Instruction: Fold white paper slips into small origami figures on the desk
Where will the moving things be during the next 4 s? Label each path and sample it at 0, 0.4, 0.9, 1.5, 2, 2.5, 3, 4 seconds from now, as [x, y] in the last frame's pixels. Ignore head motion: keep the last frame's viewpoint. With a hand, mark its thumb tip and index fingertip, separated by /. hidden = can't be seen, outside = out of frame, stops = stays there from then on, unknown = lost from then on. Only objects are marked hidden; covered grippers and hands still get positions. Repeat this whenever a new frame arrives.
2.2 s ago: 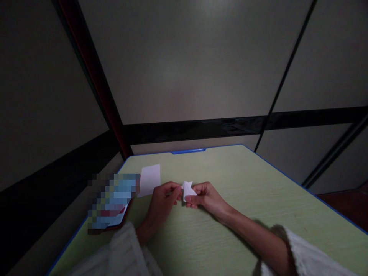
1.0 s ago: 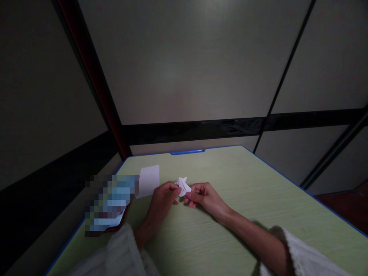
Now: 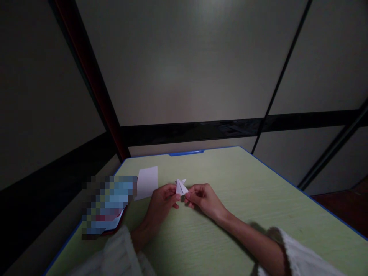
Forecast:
small white origami figure: [181, 187] [191, 180] [214, 171] [217, 161] stops
white paper slip: [147, 182] [147, 182] [147, 182] [147, 182] [147, 178] [159, 182] [177, 190] [176, 185]
left hand: [182, 195]/[182, 192] [180, 194]/[177, 193] [181, 196]/[179, 195] [181, 197]/[180, 196] [163, 193]/[163, 192] [164, 196]/[162, 197] [178, 208]/[182, 203] [182, 197]/[178, 207]
right hand: [183, 193]/[186, 201] [195, 185]/[197, 192] [219, 178]/[220, 179] [211, 178]/[214, 172] [203, 188]/[202, 187] [202, 190]/[200, 188] [193, 199]/[187, 190] [184, 206]/[181, 209]

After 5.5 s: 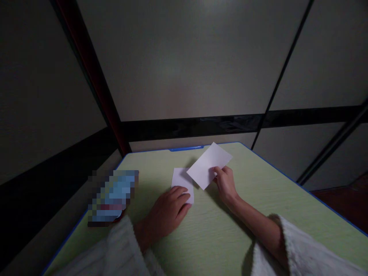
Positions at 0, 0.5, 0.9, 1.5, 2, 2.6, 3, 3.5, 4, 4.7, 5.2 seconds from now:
white paper slip: [209, 166] [205, 171] [195, 185] [189, 191] [183, 188] [177, 182] [184, 180] [190, 185] [191, 183] [186, 192] [187, 192]
white paper slip: [183, 185] [155, 171] stops
left hand: [188, 203]/[192, 201] [164, 181]/[160, 183] [176, 182]/[180, 184] [174, 187]/[175, 193] [179, 183]/[176, 187] [172, 178]/[172, 182] [180, 190]/[180, 189] [185, 195]/[185, 197] [183, 192]/[186, 198] [182, 187]/[182, 181] [181, 187]/[182, 179]
right hand: [212, 169]/[210, 170] [206, 173]/[204, 172] [198, 184]/[195, 185] [194, 191]/[192, 192] [203, 181]/[203, 181] [191, 192]/[189, 186] [194, 181]/[198, 183] [195, 176]/[200, 180] [197, 173]/[201, 177] [191, 182]/[197, 185] [191, 181]/[196, 185]

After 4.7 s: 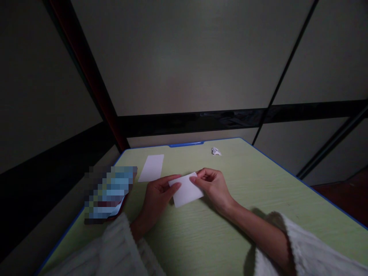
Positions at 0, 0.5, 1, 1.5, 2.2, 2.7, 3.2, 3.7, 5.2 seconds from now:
white paper slip: [186, 189] [186, 189] [185, 190] [185, 191] [181, 191] [182, 193] [181, 189] [182, 191] [191, 194]
left hand: [181, 184]/[181, 177] [180, 184]/[181, 176] [180, 183]/[180, 177] [180, 185]/[181, 178] [178, 181]/[176, 172] [179, 184]/[174, 172] [178, 185]/[181, 182] [179, 186]/[183, 183] [189, 195]/[181, 199]
right hand: [190, 179]/[197, 182] [191, 178]/[196, 182] [190, 179]/[197, 180] [196, 180]/[192, 174] [193, 183]/[190, 176] [186, 184]/[188, 186] [189, 189]/[191, 192] [184, 192]/[190, 197] [192, 187]/[193, 182]

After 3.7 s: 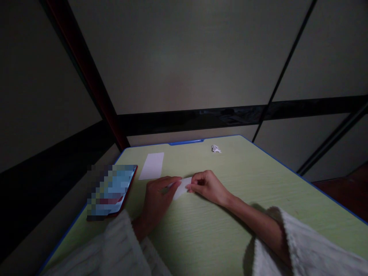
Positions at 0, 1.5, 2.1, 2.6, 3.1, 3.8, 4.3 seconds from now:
white paper slip: [182, 188] [191, 191] [197, 221] [196, 227] [197, 207] [202, 196] [206, 178]
left hand: [179, 183]/[182, 181] [189, 192]/[181, 196] [191, 214]/[186, 215] [189, 220]/[183, 218] [192, 201]/[188, 208] [187, 189]/[187, 202] [180, 183]/[183, 191]
right hand: [184, 189]/[189, 193] [191, 184]/[193, 179] [188, 205]/[189, 207] [199, 203]/[199, 208] [194, 189]/[203, 194] [196, 175]/[204, 184] [206, 162]/[211, 171]

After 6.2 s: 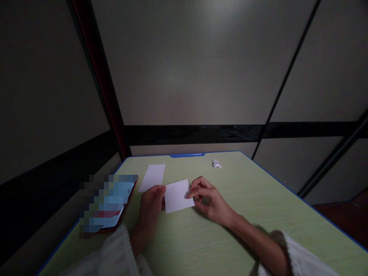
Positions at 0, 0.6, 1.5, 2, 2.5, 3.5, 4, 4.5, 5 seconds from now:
white paper slip: [179, 196] [186, 195] [185, 191] [185, 192] [186, 191] [187, 193] [192, 206] [189, 207] [193, 213]
left hand: [167, 187]/[165, 197] [185, 197]/[179, 193] [178, 191]/[177, 194] [179, 192]/[175, 187] [180, 191]/[178, 186] [180, 193]/[180, 189] [191, 207]/[189, 222] [189, 205]/[184, 221] [194, 210]/[194, 227]
right hand: [194, 202]/[186, 200] [194, 189]/[194, 192] [192, 189]/[193, 192] [193, 190]/[195, 194] [193, 189]/[195, 192] [194, 188]/[203, 192] [193, 195]/[201, 183] [187, 198]/[190, 199] [193, 190]/[197, 206]

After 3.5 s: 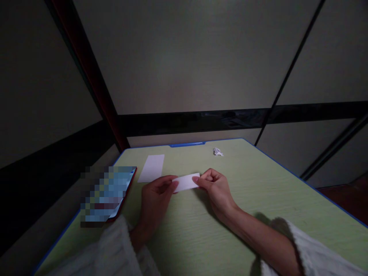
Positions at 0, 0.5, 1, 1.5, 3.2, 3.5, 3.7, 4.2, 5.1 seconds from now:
white paper slip: [186, 182] [192, 195] [188, 196] [193, 202] [185, 189] [186, 211] [191, 216] [196, 210] [186, 195]
left hand: [179, 182]/[178, 178] [191, 196]/[189, 211] [189, 194]/[184, 210] [194, 200]/[194, 216] [188, 191]/[183, 206] [185, 189]/[181, 196] [191, 199]/[190, 202] [188, 200]/[183, 206] [181, 182]/[180, 188]
right hand: [194, 177]/[204, 181] [192, 184]/[201, 172] [186, 188]/[190, 188] [192, 179]/[197, 195] [192, 176]/[197, 200] [187, 195]/[203, 208] [189, 193]/[203, 207] [195, 186]/[202, 199] [189, 183]/[197, 200]

